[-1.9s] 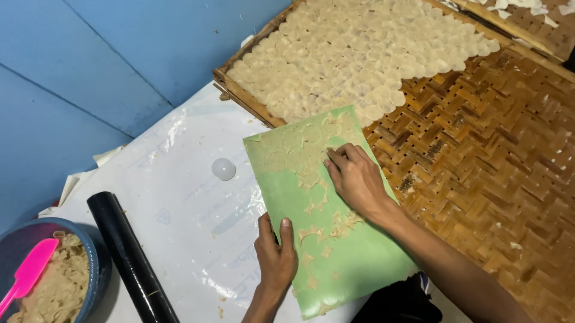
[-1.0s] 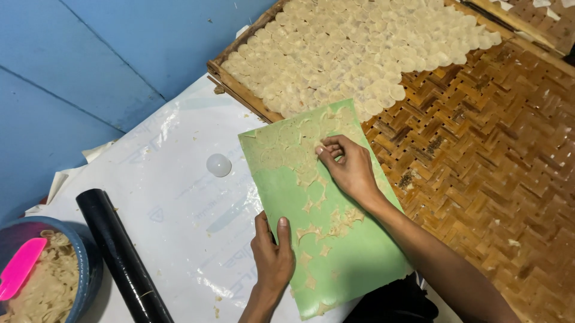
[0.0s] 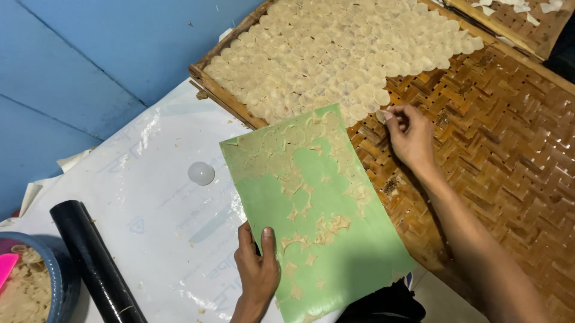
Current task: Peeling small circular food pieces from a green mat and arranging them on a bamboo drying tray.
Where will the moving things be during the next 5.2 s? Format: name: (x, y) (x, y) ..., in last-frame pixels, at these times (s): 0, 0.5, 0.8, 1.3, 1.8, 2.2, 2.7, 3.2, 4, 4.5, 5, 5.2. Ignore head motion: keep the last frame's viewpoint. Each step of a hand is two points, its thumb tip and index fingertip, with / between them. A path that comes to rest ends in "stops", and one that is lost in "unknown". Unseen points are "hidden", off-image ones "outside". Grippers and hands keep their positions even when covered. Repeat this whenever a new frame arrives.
round dough piece: (382, 117) (392, 89) (390, 93) hidden hidden hidden hidden hidden hidden hidden hidden hidden
round dough piece: (279, 164) (279, 164) (279, 164) (279, 164) (283, 163) (283, 168) (323, 145) (385, 99) (357, 104) hidden hidden hidden
right hand: (388, 117)/(387, 113) (396, 89)/(397, 83) (384, 107)/(388, 96) (293, 170)/(288, 157) (286, 165)/(288, 157) (289, 169)/(288, 165) (328, 145)/(328, 140) (391, 99)/(392, 98) (354, 107)/(353, 101) (268, 173)/(263, 161) (262, 173)/(262, 164) (263, 170)/(266, 166)

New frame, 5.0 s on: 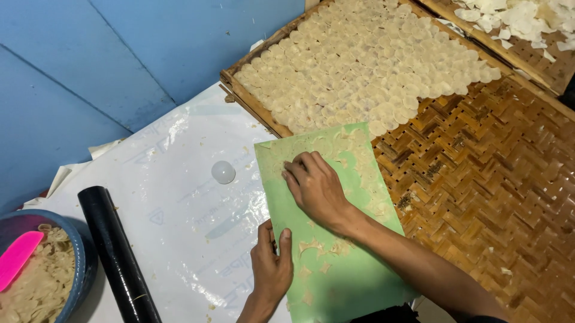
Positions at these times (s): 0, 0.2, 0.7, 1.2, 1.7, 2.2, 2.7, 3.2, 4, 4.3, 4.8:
round dough piece: (284, 170) (284, 169) (284, 172) (288, 174) (382, 144) (426, 104) (409, 109) hidden hidden hidden hidden
round dough piece: hidden hidden hidden (303, 149) (303, 149) (303, 149) (303, 149) (303, 149) (305, 149) (307, 152) (313, 157)
right hand: (287, 173)/(287, 165) (286, 171)/(290, 167) (283, 174)/(289, 165) (292, 173)/(290, 168) (387, 146)/(388, 140) (428, 104)/(430, 98) (402, 115)/(405, 108) (309, 154)/(307, 140) (309, 150)/(310, 148) (307, 153)/(310, 143) (319, 158)/(318, 150)

